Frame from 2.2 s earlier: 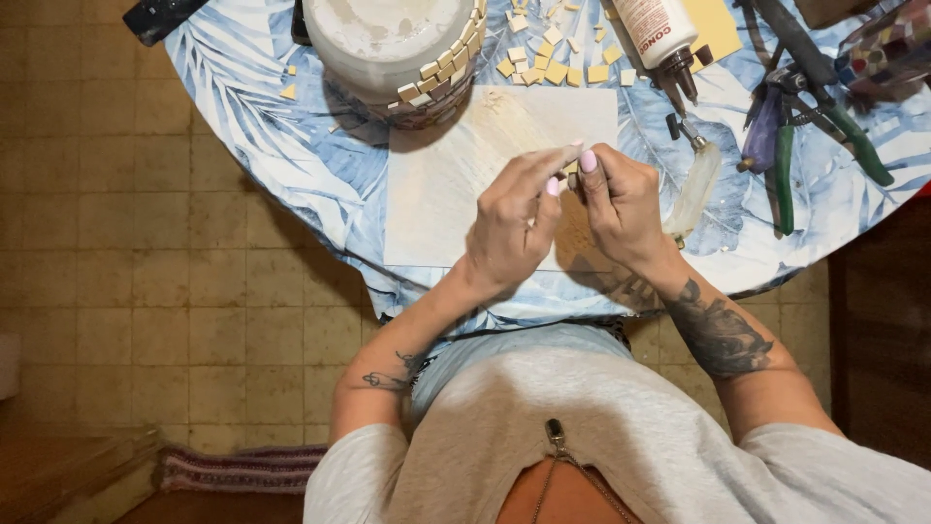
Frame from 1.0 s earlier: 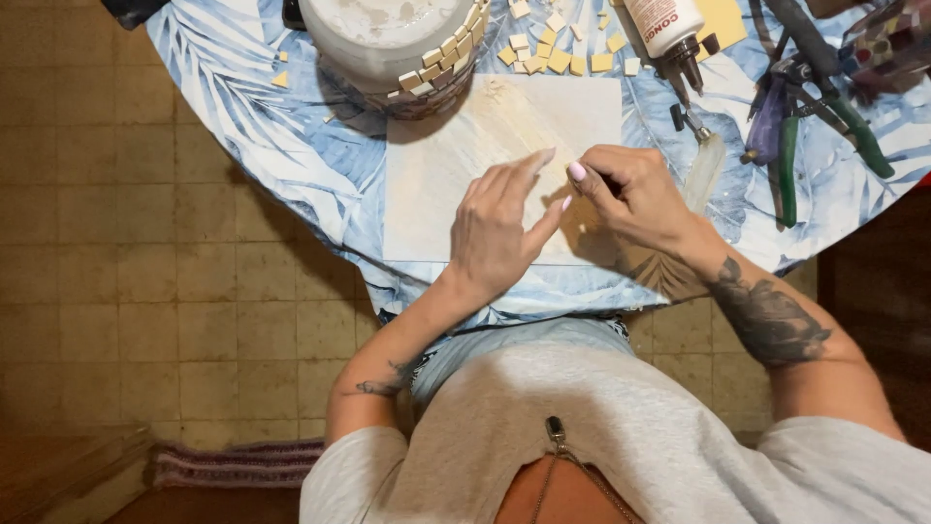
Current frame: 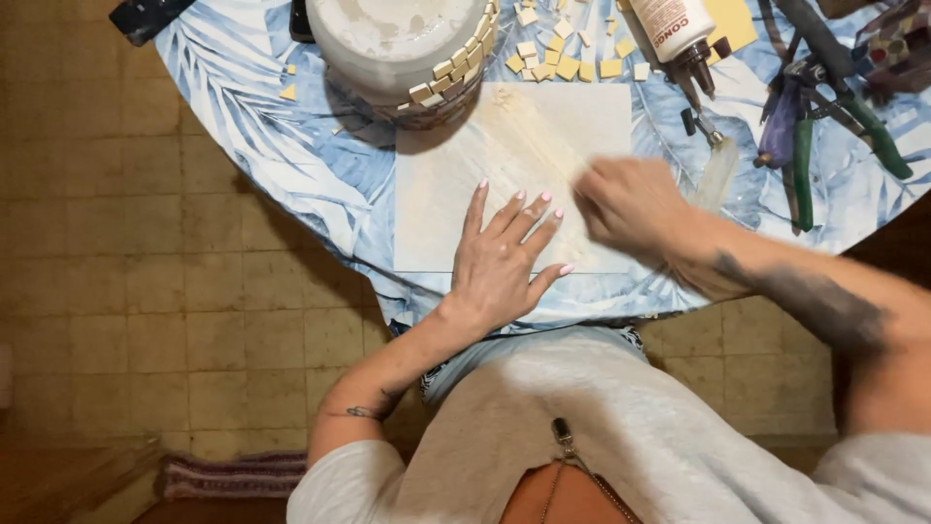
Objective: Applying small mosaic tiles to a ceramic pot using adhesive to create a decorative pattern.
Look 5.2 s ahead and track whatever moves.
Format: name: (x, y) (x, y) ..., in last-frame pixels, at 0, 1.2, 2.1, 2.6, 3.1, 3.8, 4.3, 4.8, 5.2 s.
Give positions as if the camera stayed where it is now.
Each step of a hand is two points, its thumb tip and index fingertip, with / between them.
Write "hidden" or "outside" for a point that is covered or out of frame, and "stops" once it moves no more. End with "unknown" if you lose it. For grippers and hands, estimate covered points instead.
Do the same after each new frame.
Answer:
left hand: (571, 268)/(563, 215) (592, 292)/(563, 215) (590, 289)/(563, 214) (622, 238)/(617, 172) (606, 218)/(612, 177) (594, 213)/(599, 187) (592, 246)/(581, 202) (589, 282)/(568, 217) (593, 285)/(572, 219)
right hand: (577, 193)/(589, 192) (579, 190)/(589, 192) (549, 152)/(564, 159) (615, 192)/(620, 226) (607, 194)/(615, 230) (607, 195)/(615, 235) (603, 195)/(615, 213) (514, 120)/(529, 121) (586, 201)/(599, 198)

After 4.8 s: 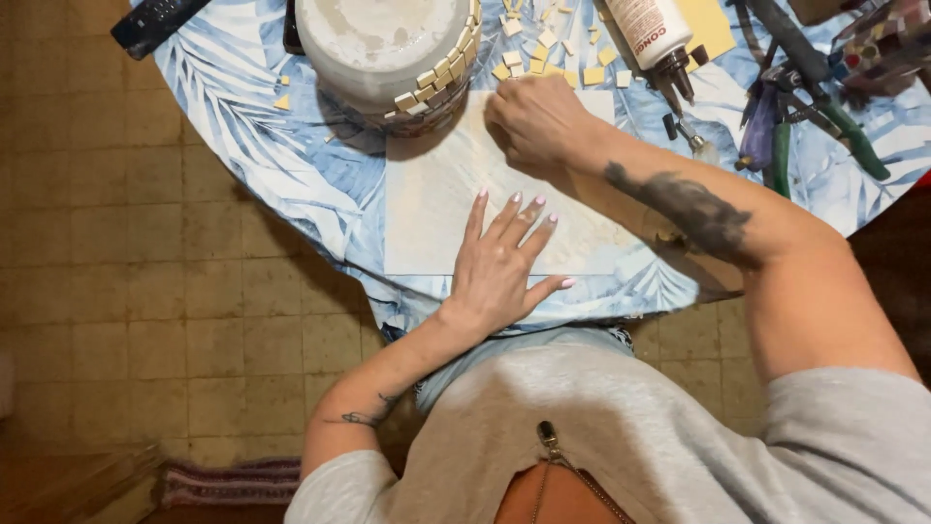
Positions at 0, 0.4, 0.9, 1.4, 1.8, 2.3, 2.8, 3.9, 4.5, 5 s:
left hand: (573, 281)/(552, 218) (577, 284)/(555, 219) (575, 285)/(556, 217) (575, 284)/(555, 218) (576, 288)/(557, 219) (579, 288)/(560, 219) (579, 293)/(560, 218) (578, 290)/(556, 218) (578, 243)/(566, 188) (570, 188)/(579, 156)
right hand: (500, 125)/(514, 125) (571, 203)/(583, 200) (587, 219)/(598, 219) (571, 206)/(585, 206) (505, 131)/(520, 131) (503, 126)/(513, 125) (538, 164)/(549, 163) (562, 181)/(574, 178) (601, 191)/(611, 200) (585, 164)/(586, 192)

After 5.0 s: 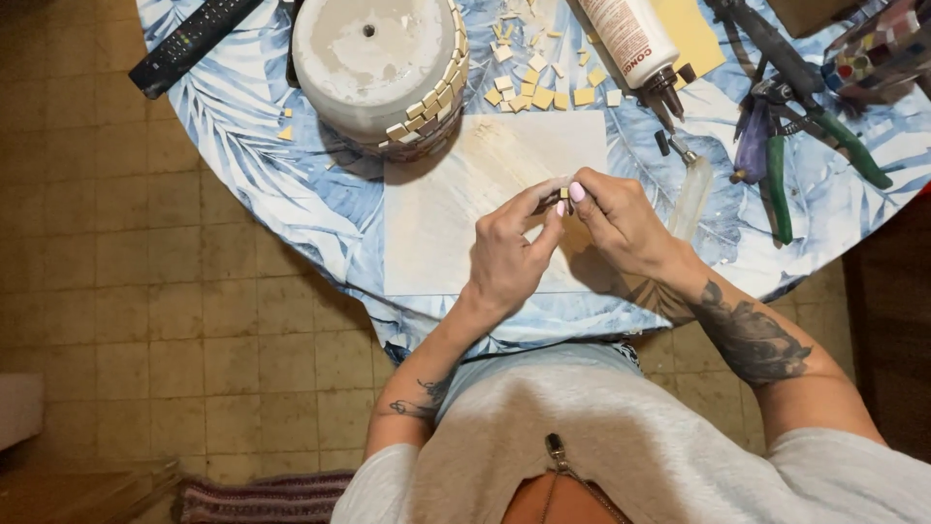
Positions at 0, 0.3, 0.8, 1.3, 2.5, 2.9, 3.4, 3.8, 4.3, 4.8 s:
small yellow mosaic tile: (563, 192) (563, 195) (565, 203) (562, 207) hidden hidden hidden hidden (573, 224) (570, 219)
left hand: (557, 211)/(564, 180) (554, 209)/(560, 187) (563, 215)/(569, 182) (564, 224)/(564, 184) (570, 291)/(551, 236) (567, 292)/(548, 237) (570, 298)/(550, 238) (564, 291)/(550, 237) (569, 241)/(578, 199) (560, 237)/(570, 197)
right hand: (573, 187)/(576, 213) (573, 186)/(585, 221) (569, 195)/(588, 237) (568, 199)/(580, 242) (583, 223)/(594, 232) (513, 148)/(526, 161) (517, 156)/(533, 162) (594, 240)/(610, 243) (576, 217)/(585, 244) (580, 213)/(590, 248)

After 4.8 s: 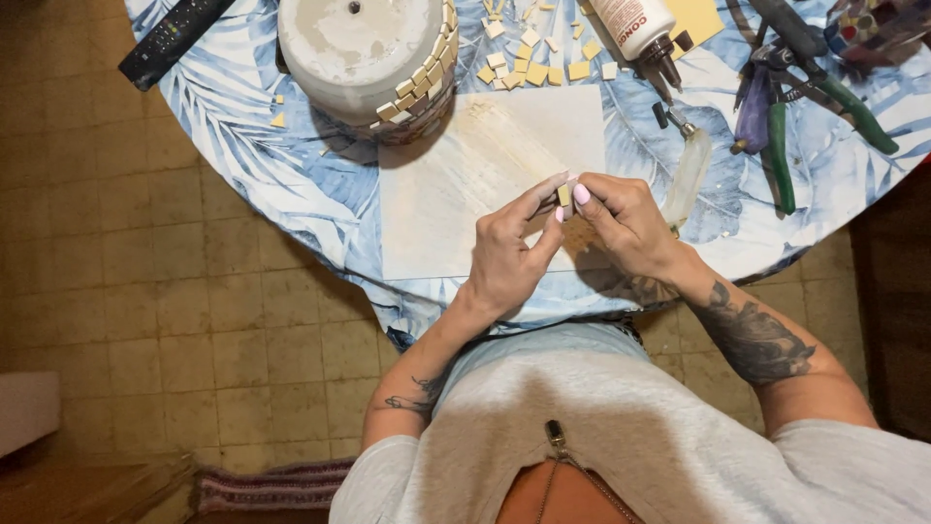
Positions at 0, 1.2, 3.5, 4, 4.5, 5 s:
white glue bottle with dark nozzle: (630, 20) (630, 20) (624, 29) (712, 54) (716, 79) (719, 82)
left hand: (555, 212)/(564, 170) (551, 208)/(556, 186) (546, 205)/(542, 189) stops
right hand: (574, 186)/(586, 222) (582, 183)/(591, 211) outside (673, 114)/(691, 19) (667, 148)/(735, 51) (652, 156)/(772, 61)

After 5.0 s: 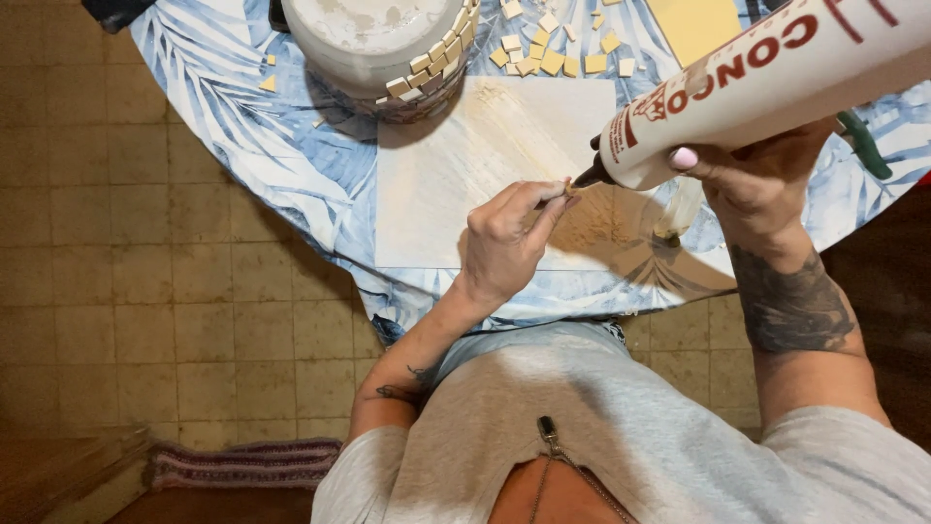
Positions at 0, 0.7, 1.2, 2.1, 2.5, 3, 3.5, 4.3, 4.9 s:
small yellow mosaic tile: (569, 186) (568, 187) (569, 188) (537, 182) (441, 123) (408, 113) (370, 81) (380, 68) (380, 64)
white glue bottle with dark nozzle: (756, 84) (755, 86) (757, 84) outside (608, 10) stops
left hand: (565, 201)/(564, 187) (567, 201)/(563, 187) (567, 203)/(562, 190) (529, 196)/(531, 190) (430, 134)/(438, 143) (404, 122)/(416, 129) (373, 129)/(365, 108) (369, 115)/(370, 78) (374, 116)/(375, 78)
right hand: (672, 156)/(818, 68) (676, 164)/(808, 75) (678, 158)/(816, 71) (657, 14)/outside (503, 100)/(502, 66) (418, 109)/(428, 111) (392, 70)/(405, 69) (408, 63)/(427, 37) (403, 59)/(430, 48)

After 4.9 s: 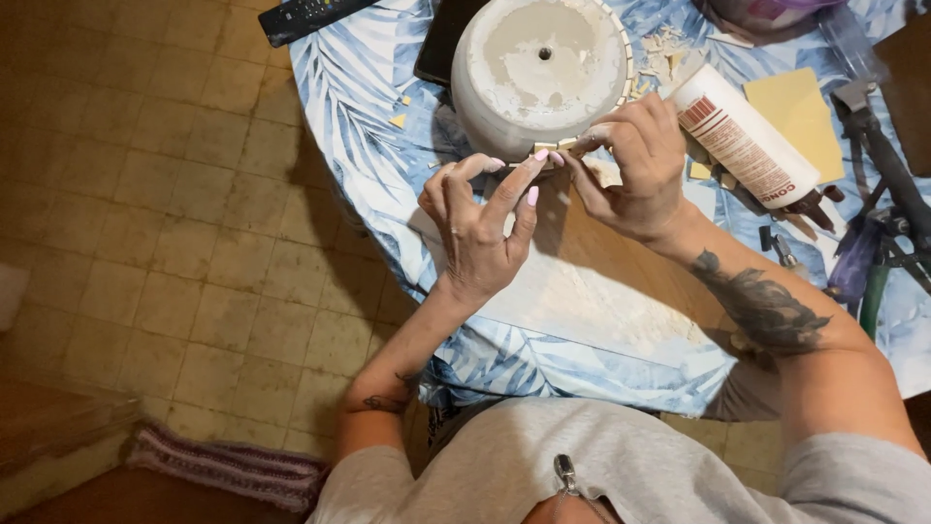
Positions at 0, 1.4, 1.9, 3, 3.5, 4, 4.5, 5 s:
left hand: (528, 190)/(539, 158) (525, 208)/(516, 153) (524, 209)/(504, 153) stops
right hand: (565, 146)/(593, 144) (551, 195)/(545, 157) (555, 190)/(545, 158) (559, 181)/(543, 158) (560, 179)/(545, 158) (563, 179)/(544, 159) (582, 211)/(570, 190) (570, 198)/(571, 142)

